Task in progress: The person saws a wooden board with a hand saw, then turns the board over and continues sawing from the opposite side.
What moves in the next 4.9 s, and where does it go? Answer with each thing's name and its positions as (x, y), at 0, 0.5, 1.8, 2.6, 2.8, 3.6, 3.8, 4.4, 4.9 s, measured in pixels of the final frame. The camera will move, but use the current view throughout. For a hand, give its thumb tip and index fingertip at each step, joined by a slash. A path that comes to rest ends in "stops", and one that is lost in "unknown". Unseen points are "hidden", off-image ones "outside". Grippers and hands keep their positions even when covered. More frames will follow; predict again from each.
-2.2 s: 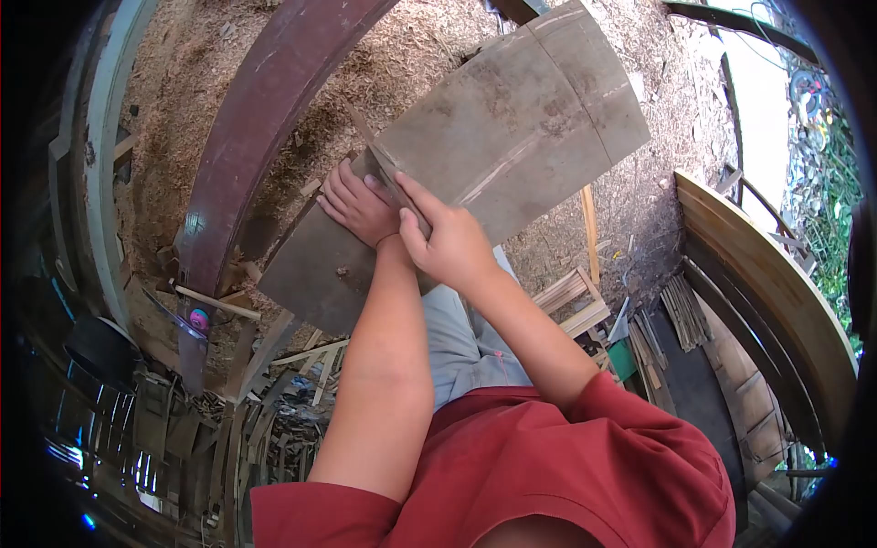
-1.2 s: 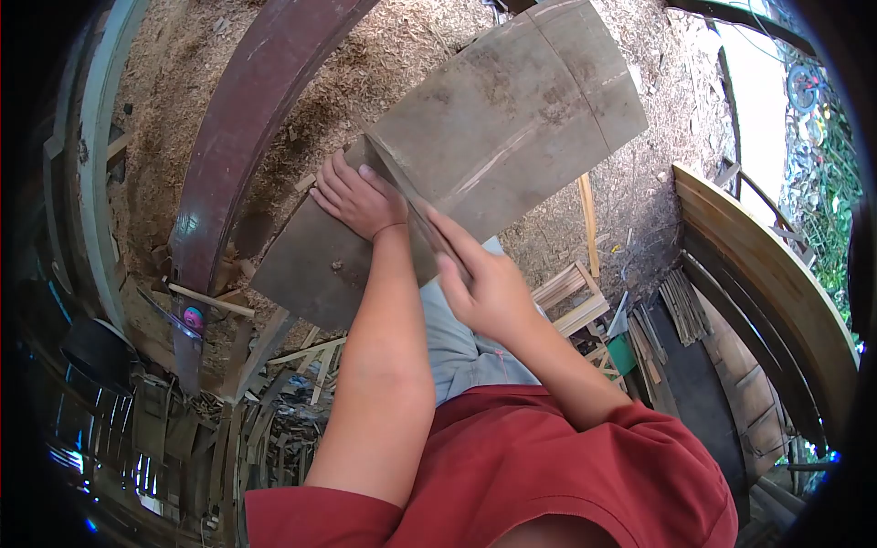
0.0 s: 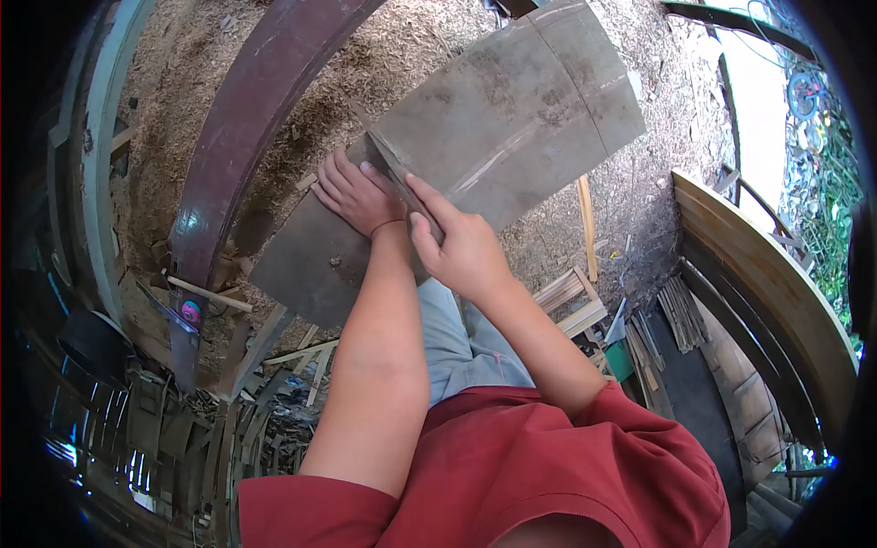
hand saw with wooden handle: (396, 173) (403, 186) (418, 206) (416, 205) (424, 209) (415, 200) (388, 159) (406, 184) (407, 182)
right hand: (419, 229)/(416, 180) (432, 245)/(424, 196) (447, 275)/(441, 221) (447, 271)/(440, 220) (455, 260)/(447, 214) (443, 249)/(440, 204) (414, 211)/(411, 170) (435, 240)/(429, 196) (433, 239)/(428, 190)

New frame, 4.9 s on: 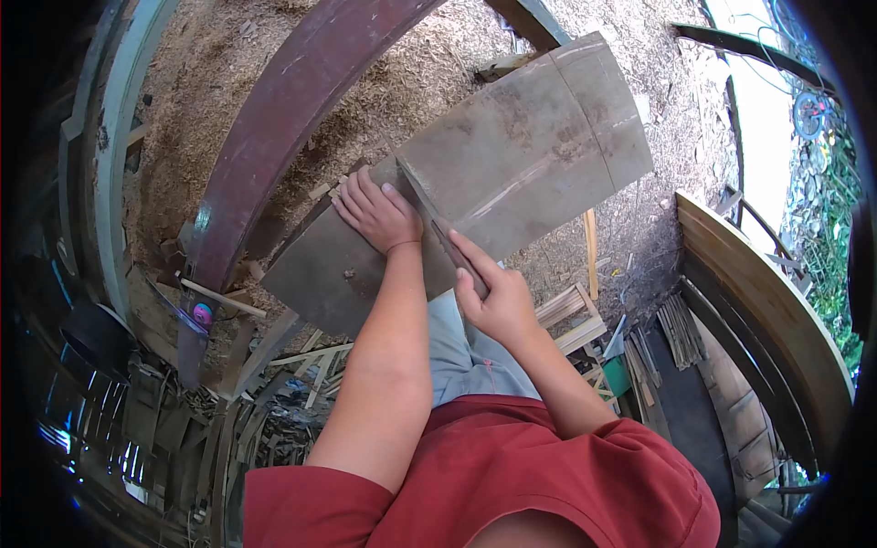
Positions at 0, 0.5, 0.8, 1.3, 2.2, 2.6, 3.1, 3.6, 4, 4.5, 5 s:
hand saw with wooden handle: (430, 214) (421, 195) (436, 221) (437, 219) (423, 200) (435, 213) (418, 189) (422, 191) (417, 187) (433, 210) (457, 239)
right hand: (452, 268)/(450, 223) (445, 249)/(440, 207) (460, 277)/(457, 235) (456, 268)/(455, 225) (445, 254)/(443, 211) (456, 268)/(454, 224) (437, 242)/(436, 200) (445, 248)/(444, 208) (446, 244)/(440, 204) (448, 259)/(447, 218) (476, 287)/(474, 245)

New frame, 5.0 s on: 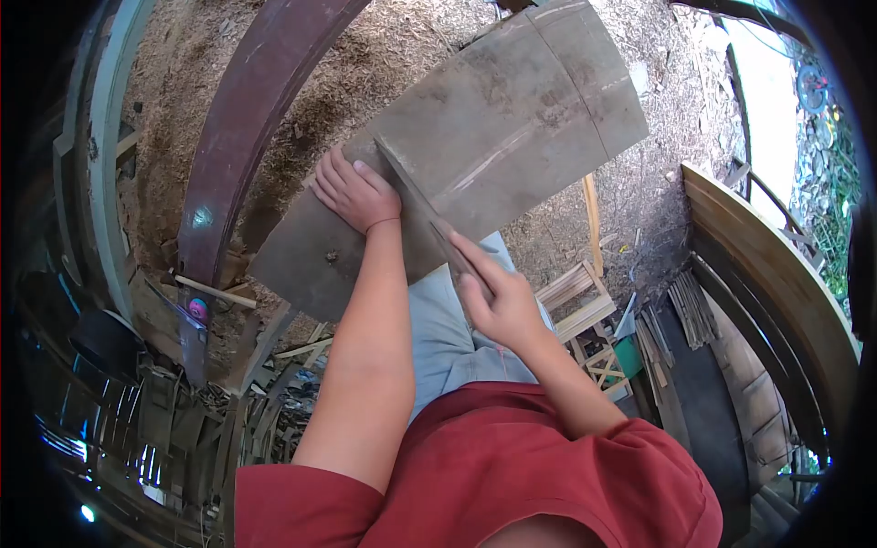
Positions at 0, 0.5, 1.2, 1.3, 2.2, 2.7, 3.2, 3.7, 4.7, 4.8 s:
hand saw with wooden handle: (429, 212) (417, 209) (412, 199) (423, 216) (423, 213) (397, 188) (364, 191) (359, 197) (354, 174) (372, 195)
left hand: (359, 159)/(336, 144) (359, 161)/(336, 145) (359, 160)/(335, 144) (359, 159)/(336, 144) (358, 160)/(335, 144) (345, 161)/(328, 148) (319, 160)/(304, 150) (337, 179)/(297, 177) (340, 176)/(300, 168) (339, 175)/(300, 167)
right hand: (453, 264)/(447, 218) (447, 270)/(441, 226) (438, 252)/(435, 207) (454, 280)/(450, 235) (449, 269)/(444, 223) (424, 235)/(418, 195) (405, 236)/(395, 196) (397, 236)/(388, 195) (392, 226)/(380, 180) (412, 254)/(398, 205)

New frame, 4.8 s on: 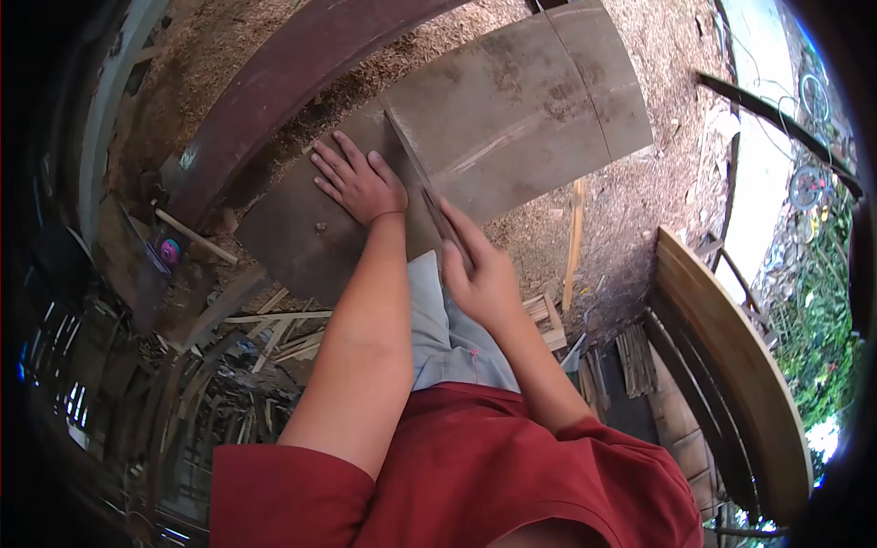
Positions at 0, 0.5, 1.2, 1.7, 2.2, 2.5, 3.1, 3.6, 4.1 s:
hand saw with wooden handle: (422, 179) (435, 191) (412, 152) (428, 178) (430, 175) (424, 166) (426, 171) (404, 136) (413, 147)
right hand: (444, 245)/(445, 196) (453, 261)/(458, 209) (425, 211)/(430, 162) (441, 245)/(448, 194) (441, 243)/(449, 193) (437, 232)/(442, 184) (439, 233)/(444, 184) (422, 203)/(426, 157) (432, 218)/(436, 170)

